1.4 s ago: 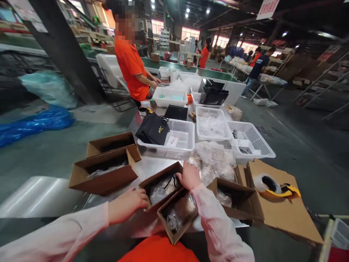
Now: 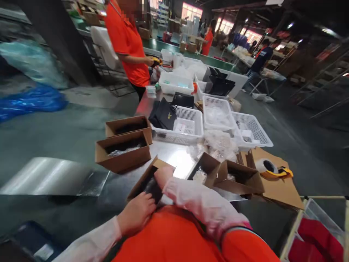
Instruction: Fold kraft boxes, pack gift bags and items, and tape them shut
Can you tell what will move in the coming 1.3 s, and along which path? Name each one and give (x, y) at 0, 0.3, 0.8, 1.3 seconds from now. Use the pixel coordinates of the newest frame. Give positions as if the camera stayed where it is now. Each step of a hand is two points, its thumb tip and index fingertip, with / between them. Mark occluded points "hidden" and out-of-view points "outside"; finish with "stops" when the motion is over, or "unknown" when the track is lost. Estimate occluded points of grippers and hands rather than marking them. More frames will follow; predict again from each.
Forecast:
small kraft box: (151, 182) (149, 186) (145, 188) (148, 186)
left hand: (146, 212)/(149, 214) (131, 217)/(137, 212) (129, 208)/(133, 178) (140, 192)/(134, 178)

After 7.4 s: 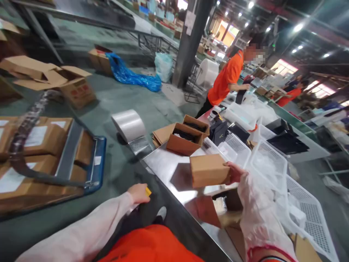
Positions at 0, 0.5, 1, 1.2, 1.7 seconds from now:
small kraft box: (209, 170) (214, 165) stops
small kraft box: (221, 208) (222, 205) (194, 195) (193, 195) (194, 198)
yellow tape dispenser with tape roll: (143, 195) (158, 204) (172, 210) (173, 209) (175, 206)
left hand: (146, 200)/(147, 192) (151, 217)/(164, 194) (167, 216)/(184, 192) (168, 217)/(185, 193) (171, 212)/(185, 186)
right hand: (226, 161)/(224, 168) (203, 205)/(204, 209) (205, 183)/(216, 183) (197, 188)/(214, 187) (189, 199)/(202, 192)

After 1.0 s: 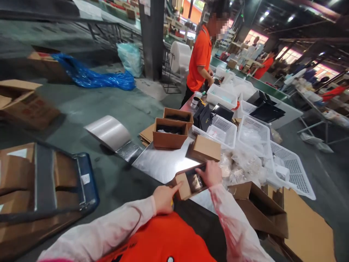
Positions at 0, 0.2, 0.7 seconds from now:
right hand: (198, 169)/(209, 165) (192, 175)/(208, 169) (187, 187)/(198, 177)

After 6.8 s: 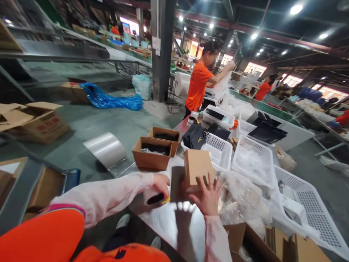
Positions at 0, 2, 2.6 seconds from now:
small kraft box: (152, 154) (139, 174) (139, 174)
yellow tape dispenser with tape roll: (156, 196) (112, 187) hidden
left hand: (165, 198)/(169, 188) (103, 196)/(132, 176) (100, 202)/(128, 176)
right hand: (194, 191)/(202, 178) (123, 184)/(151, 167) (135, 169)/(140, 175)

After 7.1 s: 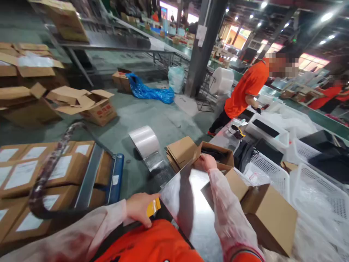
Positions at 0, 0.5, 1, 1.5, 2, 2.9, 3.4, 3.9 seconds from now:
small kraft box: (214, 156) (184, 199) (185, 199) (184, 196) (186, 195) (188, 195) (175, 183) (181, 183)
left hand: (146, 228)/(158, 195) (139, 222)/(159, 205) (138, 224)/(157, 199) (142, 219)/(161, 195) (141, 216)/(160, 194) (158, 209)/(169, 175) (163, 212)/(176, 184) (156, 220)/(166, 182)
right hand: (201, 159)/(198, 159) (182, 193)/(182, 189) (191, 193)/(195, 192) (202, 180)/(204, 182) (203, 188)/(208, 186) (179, 188)/(199, 181) unknown

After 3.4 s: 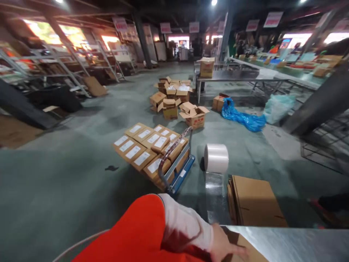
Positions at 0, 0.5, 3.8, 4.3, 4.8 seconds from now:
small kraft box: (243, 247) (256, 261) (236, 261) outside outside
yellow tape dispenser with tape roll: hidden (215, 251) (200, 243) (206, 246) hidden
left hand: outside/(246, 251) outside/(235, 236) (186, 255)/(203, 246) outside/(203, 252) unknown

